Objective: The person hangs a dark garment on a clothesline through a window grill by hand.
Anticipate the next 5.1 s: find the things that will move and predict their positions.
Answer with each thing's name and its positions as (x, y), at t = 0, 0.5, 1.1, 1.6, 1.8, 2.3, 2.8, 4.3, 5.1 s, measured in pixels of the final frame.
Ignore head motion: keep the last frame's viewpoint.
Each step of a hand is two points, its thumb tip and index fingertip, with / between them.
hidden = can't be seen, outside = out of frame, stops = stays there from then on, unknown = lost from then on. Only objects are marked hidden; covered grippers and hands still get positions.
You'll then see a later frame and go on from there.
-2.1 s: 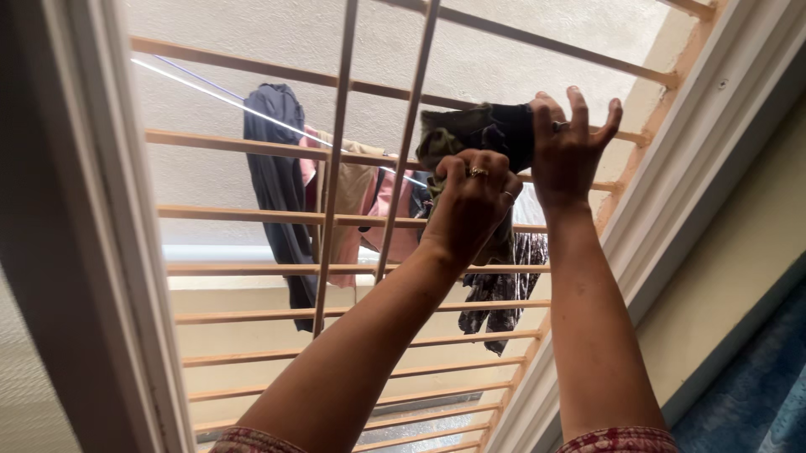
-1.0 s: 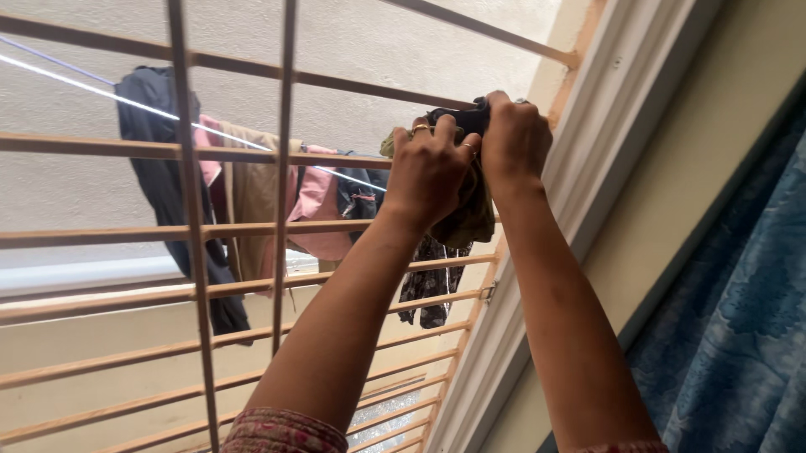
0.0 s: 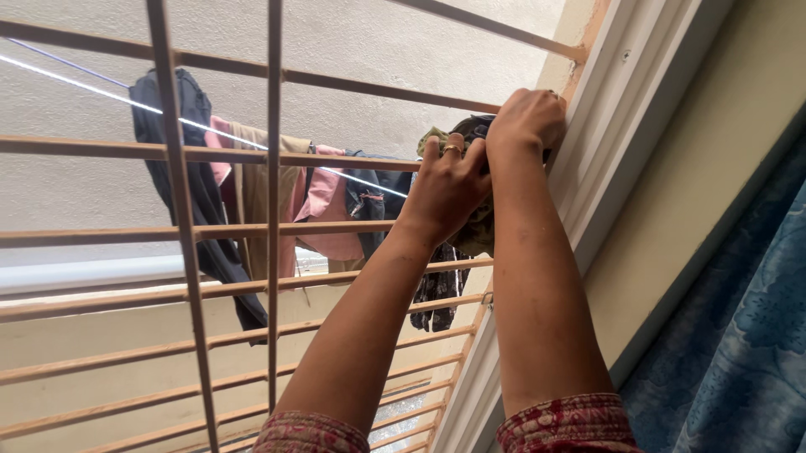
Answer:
dark olive and black garment: (469, 174) (464, 178) (471, 179) (464, 187) (450, 188) (406, 187) (358, 187) (223, 164) (134, 145)
left hand: (478, 178)/(487, 166) (474, 199)/(473, 182) (480, 205)/(474, 181) (469, 211)/(472, 188) (452, 213)/(454, 189) (402, 203)/(411, 182) (341, 218)/(351, 180) (154, 179)/(152, 121) (74, 185)/(56, 126)
right hand: (516, 122)/(536, 131) (503, 148)/(505, 156) (513, 160)/(520, 173) (500, 172)/(518, 161) (479, 181)/(505, 161) (429, 184)/(465, 159) (377, 188)/(416, 159) (306, 183)/(326, 149) (142, 145)/(217, 93)

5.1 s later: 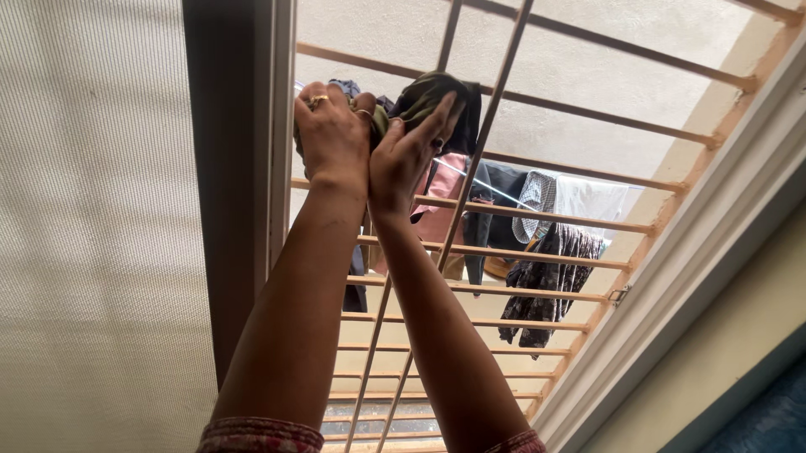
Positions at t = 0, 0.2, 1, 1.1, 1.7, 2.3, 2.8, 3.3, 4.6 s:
dark olive and black garment: (390, 120) (378, 123) (380, 133) (379, 132) (381, 141) (378, 139) (378, 134) (374, 135) (372, 137)
left hand: (344, 142)/(345, 105) (344, 157)/(346, 99) (341, 155)/(324, 96) (341, 158)/(335, 92) (337, 161)/(331, 95) (340, 157)/(330, 98) (330, 164)/(319, 93) (338, 161)/(317, 96) (332, 147)/(314, 95)
right hand: (401, 119)/(457, 91) (409, 109)/(463, 81) (410, 85)/(420, 98) (409, 94)/(424, 99) (406, 121)/(444, 111) (443, 93)/(423, 93) (413, 88)/(420, 95) (412, 87)/(455, 97) (412, 91)/(421, 90)

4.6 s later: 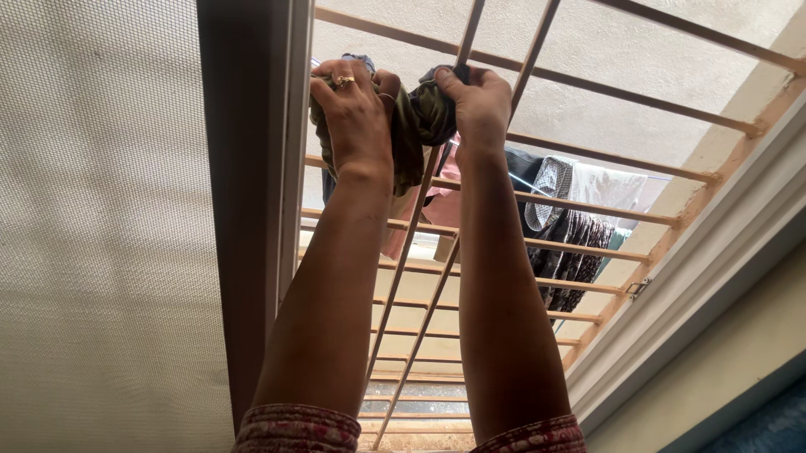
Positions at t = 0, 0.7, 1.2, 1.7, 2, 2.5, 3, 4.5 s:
dark olive and black garment: (401, 120) (397, 116) (397, 115) (402, 109) (400, 110) (402, 117) (402, 123) (523, 54)
left hand: (359, 128)/(344, 72) (356, 133)/(347, 67) (353, 137)/(351, 71) (358, 132)/(361, 71) (355, 130)/(359, 71) (354, 133)/(342, 73) (360, 134)/(359, 78) (541, 46)/(534, 34)
right hand: (445, 71)/(454, 72) (453, 104)/(483, 74) (443, 62)/(447, 76) (475, 52)/(449, 55) (483, 51)/(451, 65) (466, 73)/(451, 70) (474, 87)/(463, 85) (555, 61)/(582, 27)

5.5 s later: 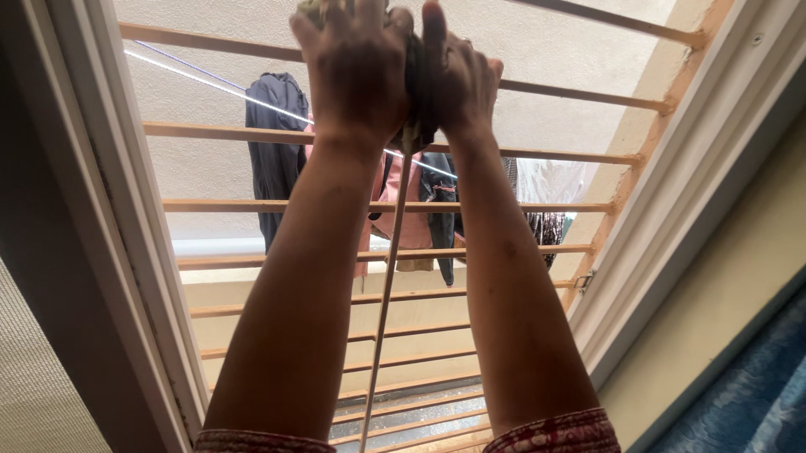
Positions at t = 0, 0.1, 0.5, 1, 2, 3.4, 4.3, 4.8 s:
dark olive and black garment: (397, 63) (404, 66) (394, 75) (405, 86) (410, 82) (412, 93) (411, 84) (395, 75)
left hand: (396, 52)/(387, 13) (396, 54)/(386, 26) (418, 81)/(388, 46) (400, 57)/(372, 48) (407, 42)/(392, 61) (395, 54)/(388, 43) (388, 45)/(395, 47) (392, 80)/(404, 50)
right hand: (435, 19)/(425, 78) (434, 28)/(425, 74) (434, 42)/(427, 70) (436, 39)/(429, 88) (449, 43)/(437, 81) (454, 39)/(440, 75) (455, 42)/(442, 65) (453, 42)/(438, 66)

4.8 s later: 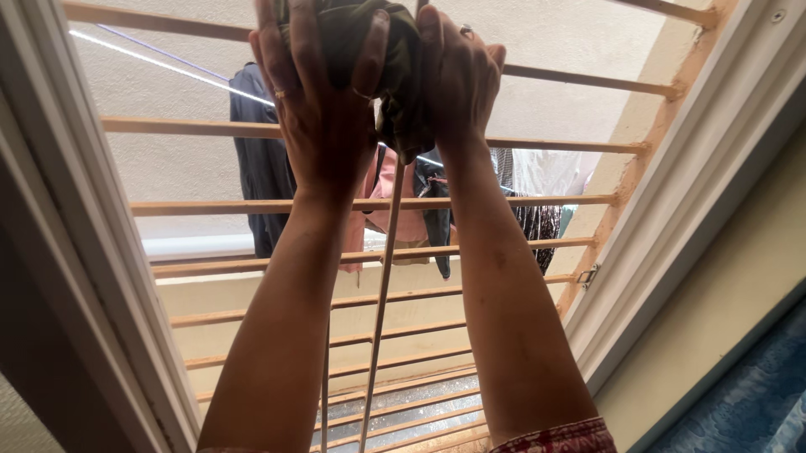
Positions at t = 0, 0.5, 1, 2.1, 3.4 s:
dark olive and black garment: (371, 57) (382, 66) (380, 81) (364, 69) (358, 86)
left hand: (368, 62)/(377, 25) (334, 12)/outside (375, 51)/(344, 26) (383, 55)/(354, 16) (347, 112)/(336, 65)
right hand: (435, 16)/(422, 45) (432, 15)/(420, 50) (427, 24)/(424, 56) (428, 15)/(424, 39) (438, 69)/(440, 27)

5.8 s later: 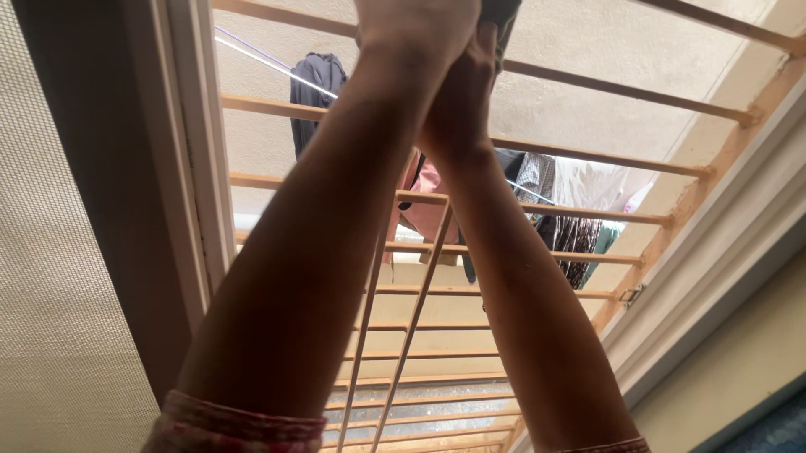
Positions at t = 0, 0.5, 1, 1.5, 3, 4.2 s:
dark olive and black garment: (489, 31) (456, 76) (442, 90) (411, 174) (468, 197) (491, 188)
left hand: outside/(443, 3) (428, 30)/(426, 10) (438, 15)/outside (455, 40)/outside (461, 62)/(426, 18) (514, 54)/(552, 68)
right hand: (384, 55)/(405, 38) (387, 98)/(402, 56) (388, 102)/(368, 77) (377, 199)/(358, 183) (430, 223)/(434, 182) (594, 139)/(557, 140)

